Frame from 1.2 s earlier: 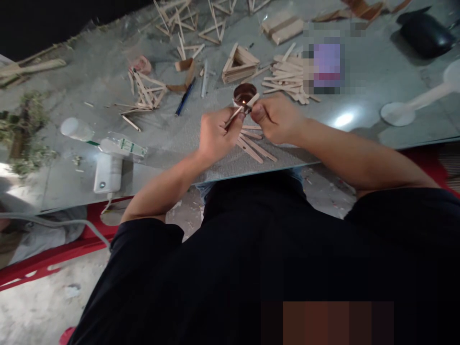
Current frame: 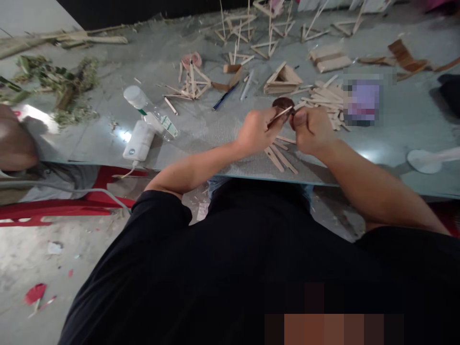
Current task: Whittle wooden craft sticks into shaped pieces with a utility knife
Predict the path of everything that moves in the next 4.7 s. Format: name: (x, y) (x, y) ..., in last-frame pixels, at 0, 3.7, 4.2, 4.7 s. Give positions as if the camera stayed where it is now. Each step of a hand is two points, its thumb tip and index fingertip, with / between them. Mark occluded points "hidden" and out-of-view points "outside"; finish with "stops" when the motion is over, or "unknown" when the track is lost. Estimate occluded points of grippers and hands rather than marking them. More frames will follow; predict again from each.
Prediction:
utility knife with green-tipped handle: (293, 111) hidden (314, 94) (296, 109)
wooden craft sticks: (279, 116) (281, 98) (284, 103) (283, 109)
left hand: (291, 113)/(276, 128) (280, 106)/(277, 112) (282, 106)/(280, 116) (287, 109)/(280, 122)

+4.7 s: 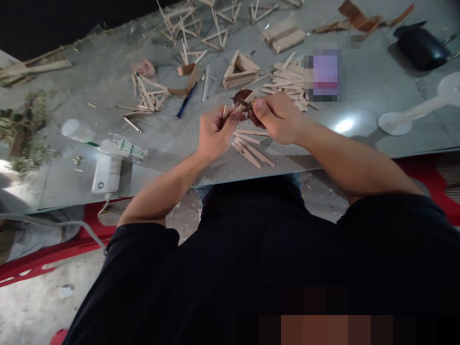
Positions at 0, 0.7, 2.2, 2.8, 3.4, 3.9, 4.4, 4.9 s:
utility knife with green-tipped handle: (249, 106) (248, 108) (248, 111) (246, 113) (248, 110) (247, 107) (280, 81) (274, 80)
left hand: (240, 109)/(241, 121) (239, 109)/(241, 122) (238, 113)/(240, 123) (243, 118)/(242, 128) (241, 117)/(241, 124) (242, 110)/(242, 122) (244, 108)/(244, 122) (225, 99)/(239, 130)
right hand: (251, 102)/(263, 125) (246, 106)/(261, 126) (242, 111)/(263, 125) (238, 117)/(259, 127) (242, 114)/(262, 125) (244, 109)/(259, 124) (250, 99)/(252, 100) (275, 79)/(260, 96)

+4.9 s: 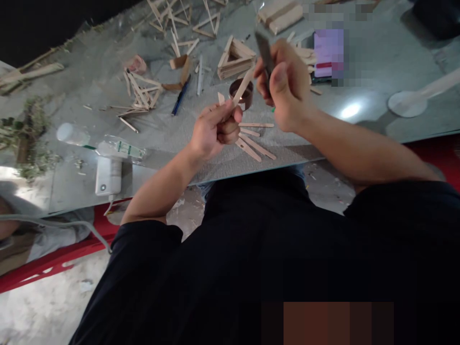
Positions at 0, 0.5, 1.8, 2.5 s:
utility knife with green-tipped handle: (267, 63) (248, 98) (245, 102) (244, 108)
wooden craft sticks: (238, 94) (233, 93) (231, 95) (234, 103)
left hand: (217, 90)/(236, 123) (213, 78)/(236, 120) (223, 94)/(228, 118) (227, 94)/(233, 128)
right hand: (268, 62)/(255, 84) (251, 95)/(258, 116) (242, 101)/(247, 112) (239, 110)/(248, 119)

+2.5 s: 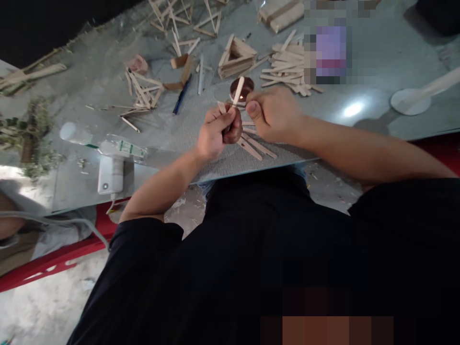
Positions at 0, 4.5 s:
utility knife with green-tipped handle: (244, 106) (284, 135)
wooden craft sticks: (235, 102) (282, 140)
left hand: (228, 92)/(234, 127) (270, 146)/(269, 145)
right hand: (240, 109)/(249, 118) (259, 136)/(266, 133)

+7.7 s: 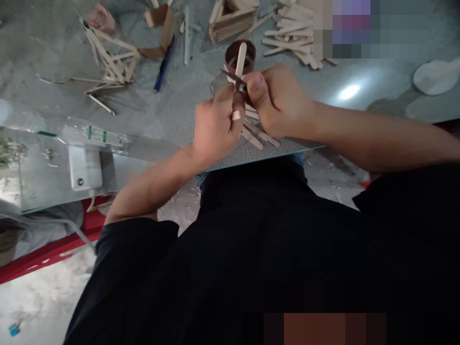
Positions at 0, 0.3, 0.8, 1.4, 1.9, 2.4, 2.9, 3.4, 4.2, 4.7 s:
utility knife with green-tipped handle: (243, 83) (240, 71) (239, 79) (240, 71) (240, 80) (239, 85) (246, 73) (292, 28) (281, 49) (285, 49)
wooden craft sticks: (238, 80) (232, 70) (231, 75) (233, 67) (233, 76) (236, 81) (237, 69) (252, 95) (252, 110) (250, 104)
left hand: (244, 106)/(240, 106) (233, 91)/(238, 101) (238, 95)/(232, 109) (232, 87)/(240, 100) (240, 99)/(233, 104) (242, 98)/(234, 102) (222, 102)/(235, 106) (256, 96)/(252, 127) (254, 116)/(253, 133) (248, 117)/(254, 124)
right hand: (241, 83)/(262, 107) (241, 66)/(259, 100) (238, 81)/(252, 109) (236, 75)/(250, 106) (238, 85)/(252, 109) (240, 102)/(253, 110) (251, 78)/(253, 103) (256, 56)/(263, 84) (252, 91)/(264, 107) (256, 79)/(262, 98)

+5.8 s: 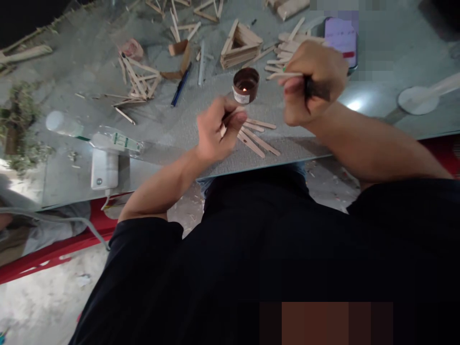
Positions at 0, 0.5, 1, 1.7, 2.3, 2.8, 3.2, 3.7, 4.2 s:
utility knife with green-tipped handle: (313, 88) hidden hidden (252, 74) (262, 115) (262, 115) (255, 117) (256, 115) hidden
wooden craft sticks: (231, 118) (227, 100) (214, 94) (222, 96) (235, 121) (237, 123) (236, 121) (237, 119) (231, 108)
left hand: (237, 123)/(238, 117) (240, 86)/(236, 110) (224, 83)/(226, 99) (226, 83)/(226, 107) (233, 111)/(233, 121) (238, 120)/(233, 128) (241, 113)/(235, 126) (239, 113)/(234, 124) (220, 100)/(237, 119)

